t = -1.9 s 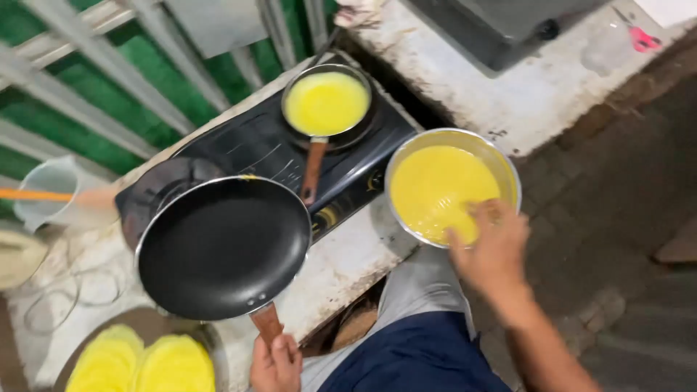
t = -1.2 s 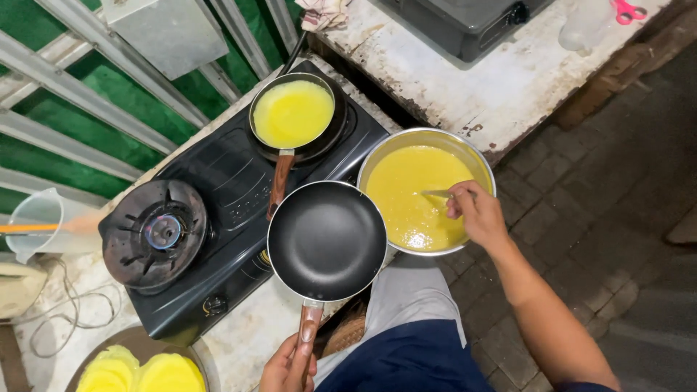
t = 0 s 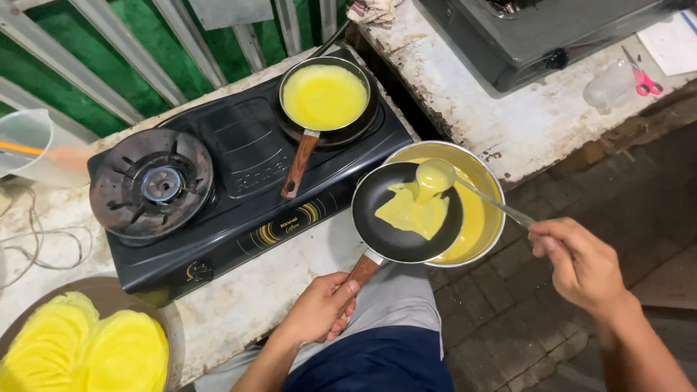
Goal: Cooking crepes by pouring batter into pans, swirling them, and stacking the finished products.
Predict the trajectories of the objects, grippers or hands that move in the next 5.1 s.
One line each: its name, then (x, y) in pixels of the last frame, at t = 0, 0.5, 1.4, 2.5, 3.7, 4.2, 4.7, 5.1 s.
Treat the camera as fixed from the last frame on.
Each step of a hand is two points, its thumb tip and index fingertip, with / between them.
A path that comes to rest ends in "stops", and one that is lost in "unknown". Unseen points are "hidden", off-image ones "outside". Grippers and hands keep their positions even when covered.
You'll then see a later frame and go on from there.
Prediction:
black frying pan with wooden handle: (407, 213) (412, 192) (406, 203) (414, 212) (413, 196) (163, 156) (145, 177) (147, 176)
metal ladle: (481, 194) (478, 202) (492, 216) (497, 238) (508, 204) (483, 210) (459, 216) (441, 221)
left hand: (356, 282)/(357, 295) (346, 277)/(356, 273) (340, 285)/(344, 262) (322, 268)/(331, 256) (318, 253)/(323, 239) (149, 263)/(133, 249) (138, 259)/(129, 254) (139, 265)/(123, 264)
right hand: (549, 237)/(533, 230) (549, 276)/(540, 266) (552, 304)/(543, 292) (534, 331)/(562, 322) (576, 259)/(572, 246) unknown

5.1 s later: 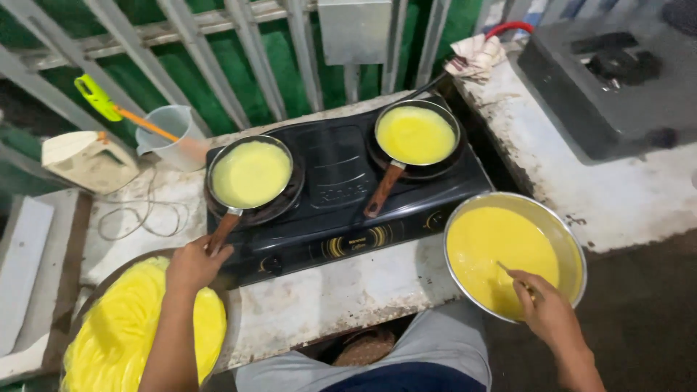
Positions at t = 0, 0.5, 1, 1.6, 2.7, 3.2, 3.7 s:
metal ladle: (512, 274) (540, 298) (545, 269) (532, 263) (528, 290) (562, 250) (538, 278)
left hand: (230, 247)/(215, 244) (232, 286)/(214, 291) outside outside unknown
right hand: (518, 284)/(511, 275) (552, 300)/(541, 298) (554, 287)/(548, 278) (540, 287)/(535, 276) (548, 292)/(540, 291) (585, 295)/(580, 288) (552, 294)/(553, 289)

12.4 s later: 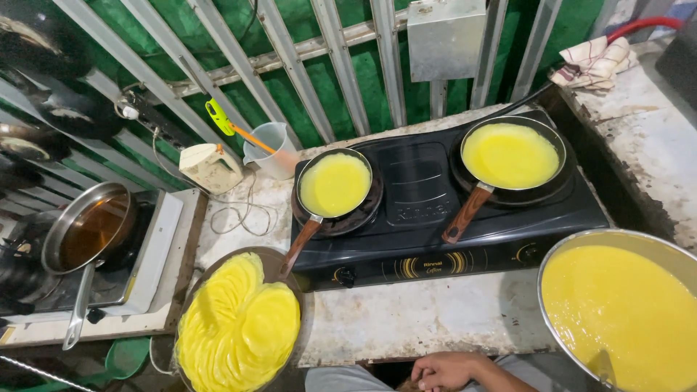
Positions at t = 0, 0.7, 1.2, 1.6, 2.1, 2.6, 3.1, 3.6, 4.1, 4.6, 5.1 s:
black frying pan with wooden handle: (512, 154) (512, 154) (512, 154) (512, 154) (512, 154) (512, 154) (512, 154) (512, 154) (512, 154) (512, 154) (467, 191)
thin yellow crepe: (510, 156) (510, 156) (510, 156) (510, 156) (510, 156) (510, 156) (510, 156) (510, 156) (510, 156) (510, 156) (463, 194)
right hand: (420, 384)/(415, 382) (418, 381)/(412, 382) (418, 384)/(413, 383) (424, 388)/outside (438, 386)/(444, 389) (430, 385)/(424, 382) (421, 379)/(415, 381) (421, 382)/(414, 380) (422, 382)/(416, 379) (475, 204)/(456, 210) (474, 278)/(463, 283)

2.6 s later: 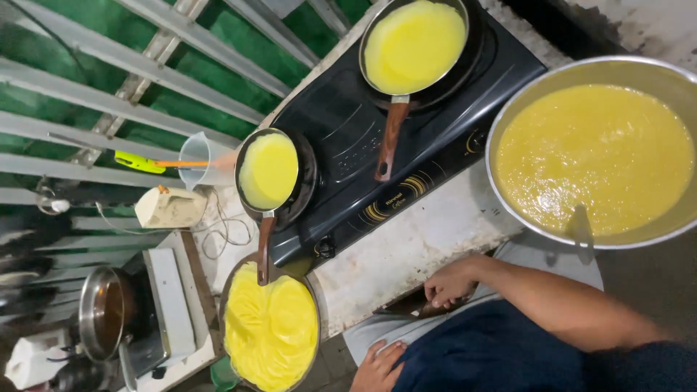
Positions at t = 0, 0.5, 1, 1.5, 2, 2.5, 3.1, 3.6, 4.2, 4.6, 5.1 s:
black frying pan with wooden handle: (415, 45) (415, 45) (415, 45) (415, 45) (415, 45) (382, 113) (374, 209) (327, 299) (281, 305) (278, 302) (280, 284)
thin yellow crepe: (414, 47) (414, 47) (414, 47) (414, 47) (414, 47) (381, 116) (373, 212) (328, 303) (284, 314) (286, 307) (292, 302)
right hand: (435, 306)/(433, 303) (429, 302)/(427, 303) (428, 305)/(426, 303) (429, 306)/(428, 302) (395, 123)/(382, 137) (416, 204)/(409, 214) (430, 282)/(429, 290) (374, 343)/(383, 348) (321, 341)/(328, 341) (317, 336)/(322, 340) (321, 315)/(328, 319)

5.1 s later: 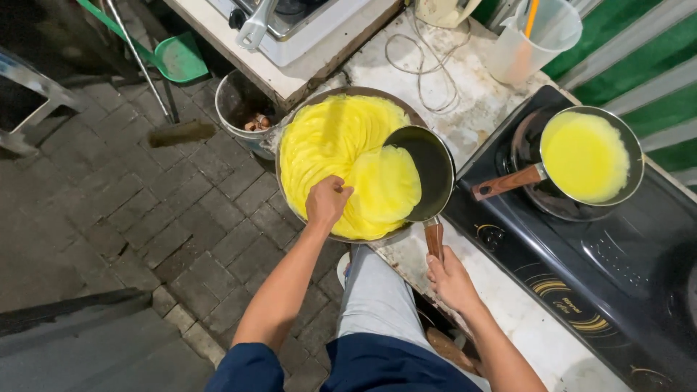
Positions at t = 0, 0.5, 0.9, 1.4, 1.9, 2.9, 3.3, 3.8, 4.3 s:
black frying pan with wooden handle: (414, 174) (408, 174) (423, 175) (537, 232) (617, 312) outside outside outside outside
left hand: (350, 192)/(343, 185) (360, 201)/(353, 192) (444, 314)/(445, 281) (465, 309)/(459, 312) (537, 364)/(527, 363) outside outside outside outside
right hand: (432, 255)/(426, 261) (436, 255)/(445, 249) (468, 327)/(442, 285) outside outside outside outside outside outside

